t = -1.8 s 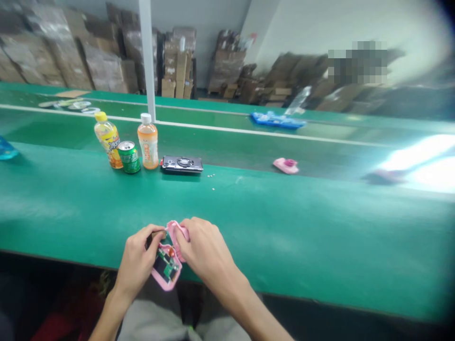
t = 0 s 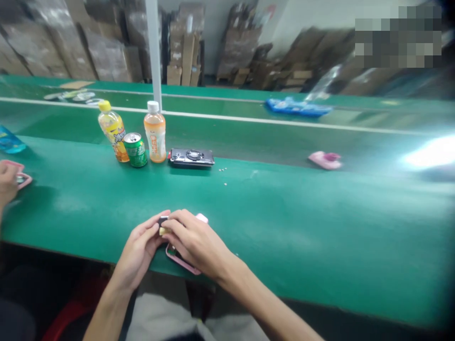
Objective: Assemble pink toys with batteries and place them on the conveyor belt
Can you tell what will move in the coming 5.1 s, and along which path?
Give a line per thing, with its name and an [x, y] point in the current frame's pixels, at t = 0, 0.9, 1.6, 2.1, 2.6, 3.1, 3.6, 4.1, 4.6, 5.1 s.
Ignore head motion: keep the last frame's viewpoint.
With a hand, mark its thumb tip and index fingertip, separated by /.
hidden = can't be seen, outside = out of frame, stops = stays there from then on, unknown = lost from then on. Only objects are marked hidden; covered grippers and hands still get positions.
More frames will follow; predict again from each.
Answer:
pink toy camera: [183, 260] [183, 260] [183, 260] [183, 260] [183, 260] [195, 244] [197, 250] [197, 253] [197, 250] [199, 250]
small silver battery with adhesive pad: [164, 225] [166, 230] [163, 226] [168, 232] [188, 245] [204, 263] [202, 261] [198, 261] [199, 258] [204, 256]
yellow adhesive backing paper: [163, 230] [168, 232] [205, 334] hidden hidden hidden hidden hidden hidden hidden
left hand: [164, 221]/[168, 213] [166, 221]/[171, 216] [164, 216]/[166, 215] [170, 232]/[163, 225] [186, 245]/[186, 244] [202, 262]/[203, 255] [185, 255]/[195, 243] [183, 252]/[190, 249] [187, 269]/[195, 250] [185, 267]/[197, 252]
right hand: [166, 233]/[162, 229] [172, 222]/[170, 227] [223, 311]/[220, 334] unknown

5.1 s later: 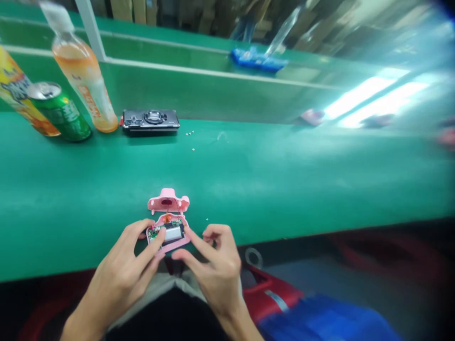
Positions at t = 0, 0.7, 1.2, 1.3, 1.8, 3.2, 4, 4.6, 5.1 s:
pink toy camera: [168, 225] [148, 234] [129, 230] [125, 236] [122, 206] [112, 215] [208, 90] [249, 72] [249, 72]
small silver battery with adhesive pad: [173, 233] [148, 237] [148, 215] [146, 218] hidden hidden hidden hidden hidden
left hand: [154, 248]/[165, 231] [138, 246]/[133, 217] [118, 211]/[122, 181] [113, 213]/[121, 180] [100, 184]/[122, 167] [123, 185]/[127, 173] [152, 203]/[149, 189] [170, 203]/[171, 199] [170, 207]/[176, 209]
right hand: [189, 237]/[190, 218] [154, 205]/[161, 206] [144, 188]/[141, 187] [141, 189]/[135, 188] [138, 166]/[146, 178] [162, 197]/[160, 177] [207, 108]/[214, 111] [215, 115]/[211, 110] [192, 130]/[189, 129]

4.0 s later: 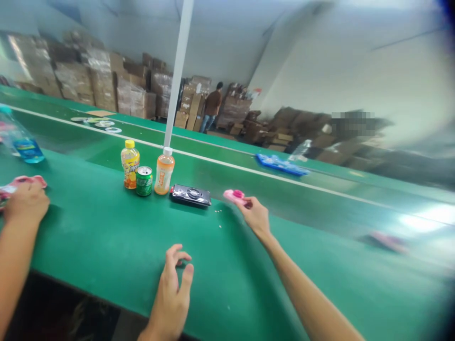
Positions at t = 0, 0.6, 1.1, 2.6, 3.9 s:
pink toy camera: [235, 197] [259, 200] stops
small silver battery with adhesive pad: hidden hidden hidden [107, 223] [147, 254]
left hand: [185, 263]/[182, 251] [192, 272]/[194, 268] [196, 274]/[200, 279] [177, 261]/[180, 261] [160, 258]/[160, 242]
right hand: [234, 201]/[239, 203] [239, 208]/[237, 202] [220, 211]/[217, 209] [215, 219]/[210, 214] [157, 245]/[150, 241]

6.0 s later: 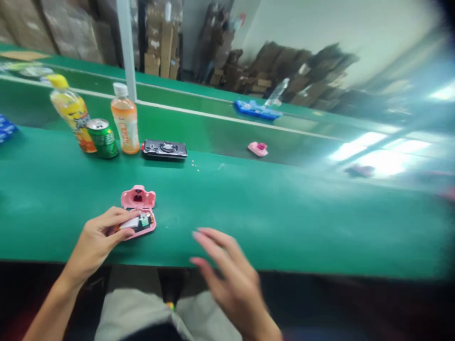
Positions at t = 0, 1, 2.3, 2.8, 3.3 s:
small silver battery with adhesive pad: [130, 224] [137, 217] [143, 220] [148, 225] [130, 219]
left hand: [139, 226]/[139, 212] [126, 219]/[134, 216] [134, 234]/[141, 219] [136, 238]/[148, 229] [112, 221]/[111, 197]

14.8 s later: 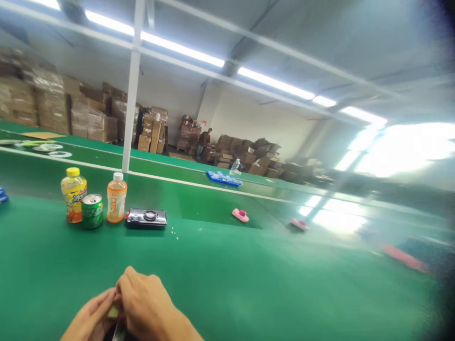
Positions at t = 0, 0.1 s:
right hand: [120, 304]/[121, 292] [113, 317]/[115, 304]

